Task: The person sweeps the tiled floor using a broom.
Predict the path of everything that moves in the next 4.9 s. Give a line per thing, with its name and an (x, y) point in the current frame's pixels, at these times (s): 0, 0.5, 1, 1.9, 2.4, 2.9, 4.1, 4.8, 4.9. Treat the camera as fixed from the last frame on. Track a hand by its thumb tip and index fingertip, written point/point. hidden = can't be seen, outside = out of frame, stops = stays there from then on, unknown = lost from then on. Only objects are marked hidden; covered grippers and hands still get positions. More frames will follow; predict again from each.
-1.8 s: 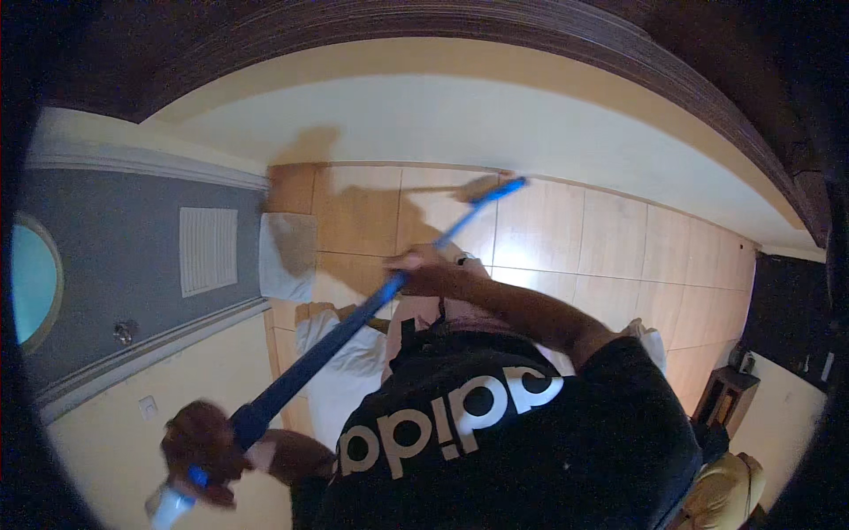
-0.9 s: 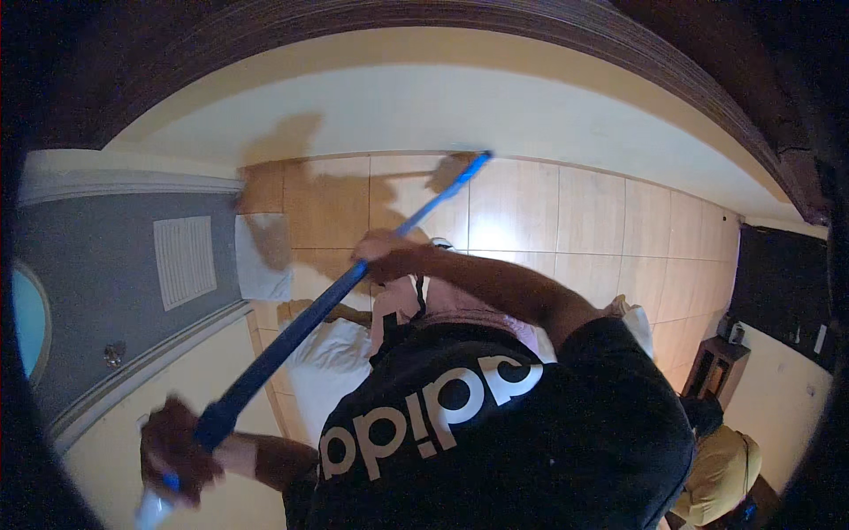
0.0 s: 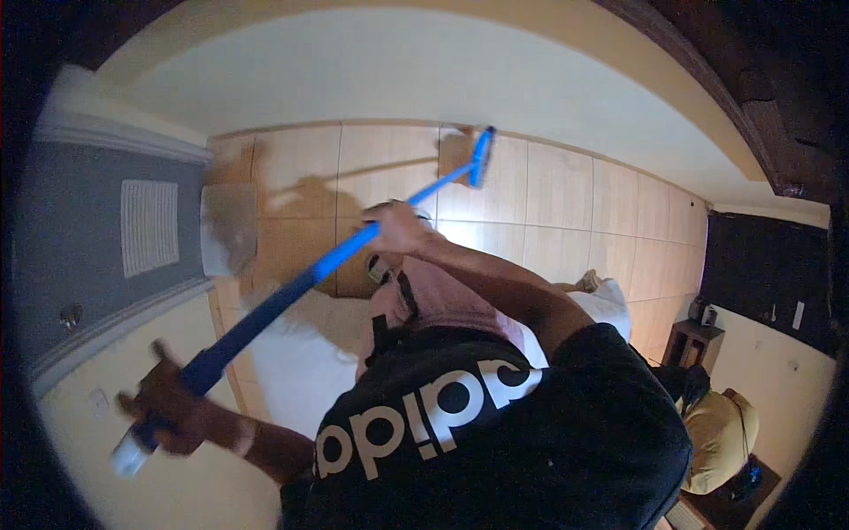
blue long-handled broom: (367, 235) (358, 301) (419, 300) (416, 304) (517, 268) (412, 289) (437, 229) (571, 206) (514, 231)
left hand: (154, 433)/(134, 409) outside/(221, 520) outside outside/(174, 523) (373, 376)/(389, 364) outside/(200, 527) outside (494, 393)/(480, 371) outside/(493, 519)
right hand: (361, 236)/(371, 228) (351, 303)/(352, 294) (400, 301)/(403, 294) (405, 307)/(406, 300) (486, 275)/(491, 271) (403, 294)/(404, 286) (387, 243)/(387, 235) (528, 218)/(532, 210) (462, 243)/(464, 236)

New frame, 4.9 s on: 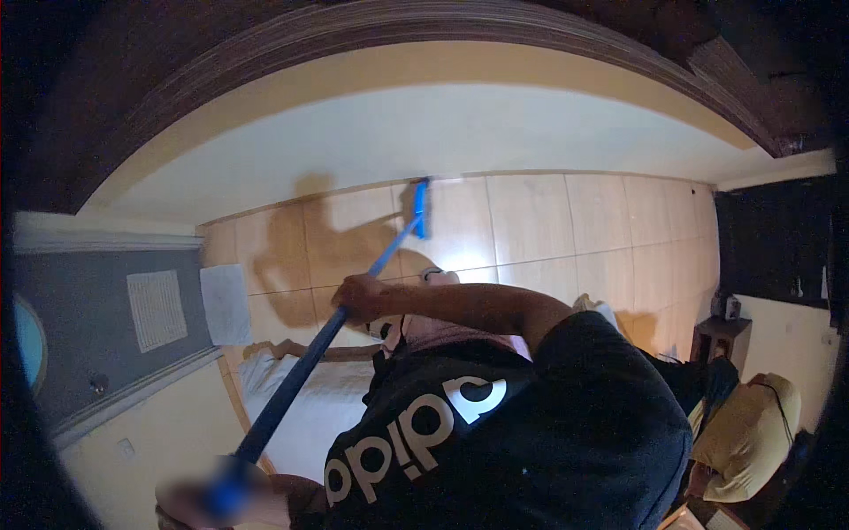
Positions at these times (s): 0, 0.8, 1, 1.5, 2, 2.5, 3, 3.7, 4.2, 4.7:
blue long-handled broom: (341, 314) (252, 353) (229, 347) (180, 295) (170, 299) (148, 301) (205, 276) (205, 325) (193, 362) (305, 308)
left hand: outside/(215, 518) outside/(200, 520) (160, 519)/(160, 507) (98, 456)/(103, 449) (79, 408)/(85, 408) (91, 402)/(97, 401) (93, 352)/(102, 354) (114, 401)/(114, 393) (136, 521)/(130, 504) (165, 443)/(172, 436)
right hand: (349, 316)/(350, 309) (288, 339)/(283, 331) (270, 338)/(265, 332) (216, 304)/(213, 298) (213, 299)/(213, 295) (180, 308)/(178, 303) (255, 277)/(261, 270) (253, 325)/(255, 318) (226, 360)/(224, 354) (335, 306)/(336, 302)

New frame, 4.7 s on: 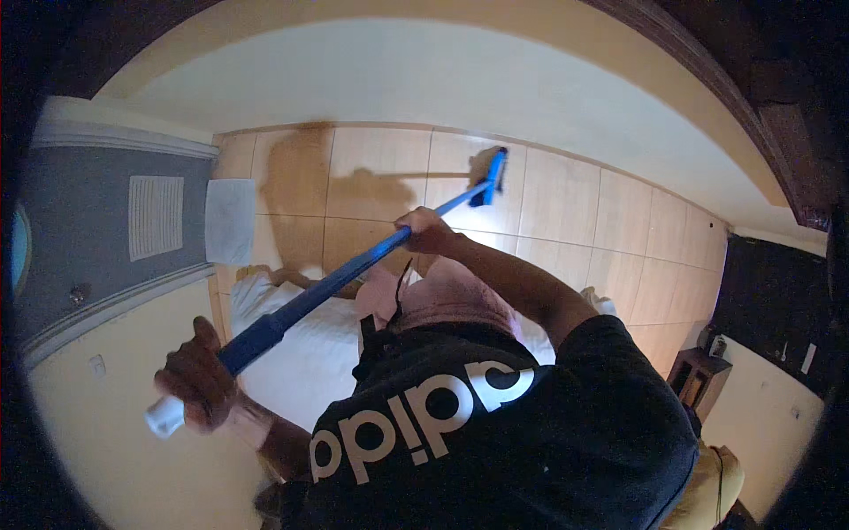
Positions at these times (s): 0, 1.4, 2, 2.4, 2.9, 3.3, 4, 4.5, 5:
blue long-handled broom: (398, 237) (352, 301) (352, 336) (329, 346) (381, 332) (339, 339) (336, 326) (423, 315) (187, 326)
left hand: (179, 425)/(185, 409) outside outside outside outside/(213, 528) outside outside (237, 471)/(237, 463) outside/(153, 523)
right hand: (397, 244)/(400, 239) (351, 299)/(348, 291) (362, 305)/(362, 297) (335, 325)/(333, 318) (390, 314)/(389, 308) (338, 330)/(337, 321) (323, 314)/(321, 308) (427, 296)/(429, 285) (229, 307)/(227, 299)

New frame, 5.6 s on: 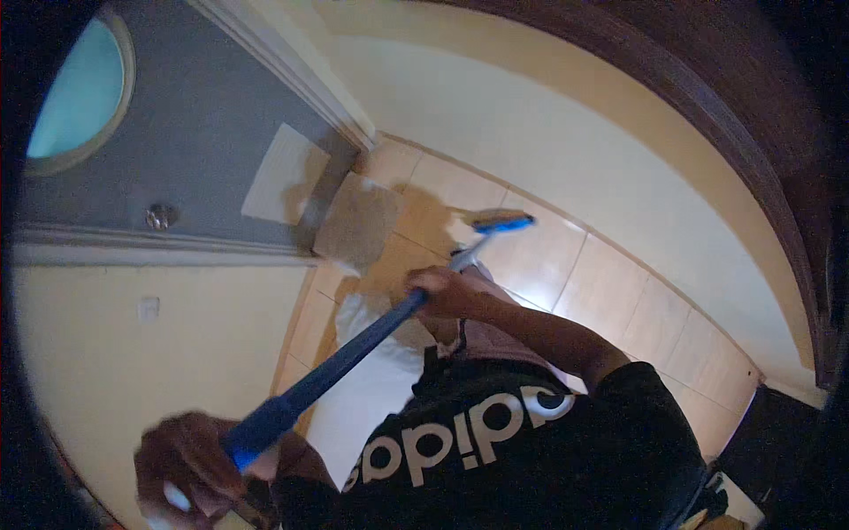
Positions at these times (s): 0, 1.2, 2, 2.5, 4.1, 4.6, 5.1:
blue long-handled broom: (415, 299) (514, 335) (640, 342) (622, 384) (613, 384) (537, 385) (633, 410)
left hand: (179, 520)/(203, 521) (315, 388)/(325, 396) (592, 459)/(598, 449) outside (457, 466)/(390, 471) (280, 493)/(274, 485) outside
right hand: (414, 303)/(416, 293) (516, 322)/(520, 315) (603, 323)/(610, 321) (572, 366)/(576, 359) (585, 379)/(588, 373) (542, 387)/(546, 382) (600, 400)/(600, 398)

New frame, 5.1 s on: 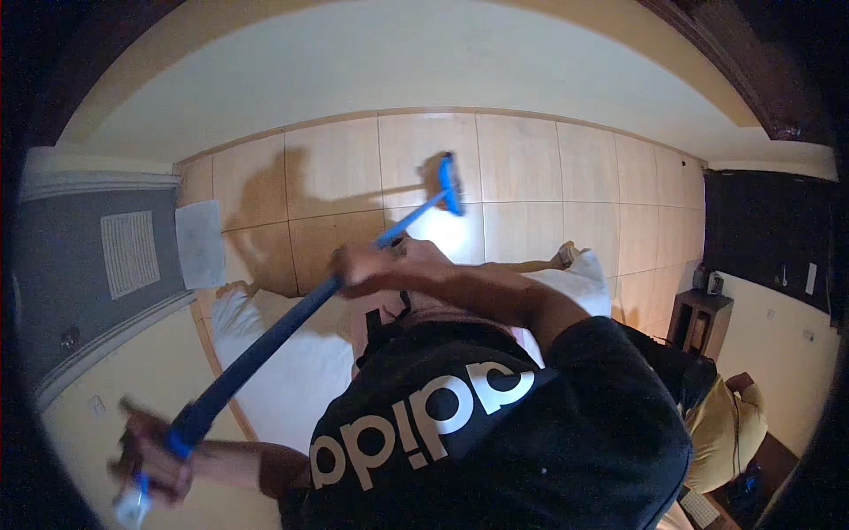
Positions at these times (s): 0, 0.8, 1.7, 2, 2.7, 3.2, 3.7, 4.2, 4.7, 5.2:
blue long-handled broom: (333, 285) (385, 274) (307, 310) (264, 316) (275, 317) (331, 283) (288, 319) (291, 322) (259, 285) (189, 280)
left hand: (142, 457)/(124, 447) (160, 400)/(169, 399) (151, 509)/(151, 497) outside outside (190, 449)/(195, 444) (186, 502)/(191, 499) outside (140, 470)/(146, 473) (98, 422)/(106, 423)
right hand: (342, 286)/(348, 282) (398, 275)/(404, 274) (319, 308)/(321, 301) (280, 315)/(279, 305) (295, 309)/(299, 300) (356, 276)/(353, 267) (313, 305)/(317, 298) (317, 308)/(311, 299) (285, 285)/(283, 279) (224, 278)/(225, 271)

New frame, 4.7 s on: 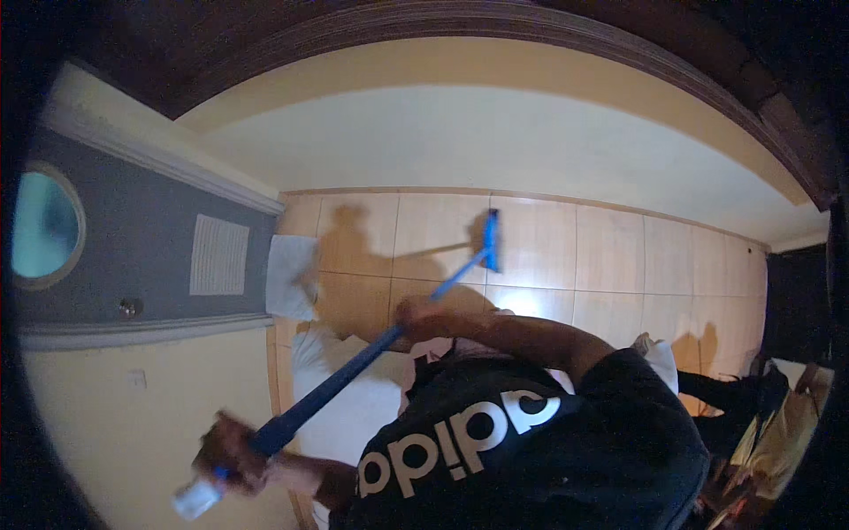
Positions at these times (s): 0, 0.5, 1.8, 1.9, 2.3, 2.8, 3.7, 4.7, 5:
blue long-handled broom: (394, 333) (318, 313) (510, 269) (466, 300) (475, 335) (580, 299) (528, 356) (354, 413) (370, 372)
left hand: (207, 474)/(214, 479) (166, 413)/(174, 417) (280, 345)/(277, 351) outside outside outside outside outside (242, 493)/(261, 488)
right hand: (402, 338)/(401, 333) (340, 320)/(342, 313) (506, 275)/(514, 270) (454, 316)/(455, 308) (444, 348)/(440, 341) (539, 313)/(538, 304) (489, 360)/(488, 352) (380, 372)/(372, 367) (422, 341)/(415, 333)

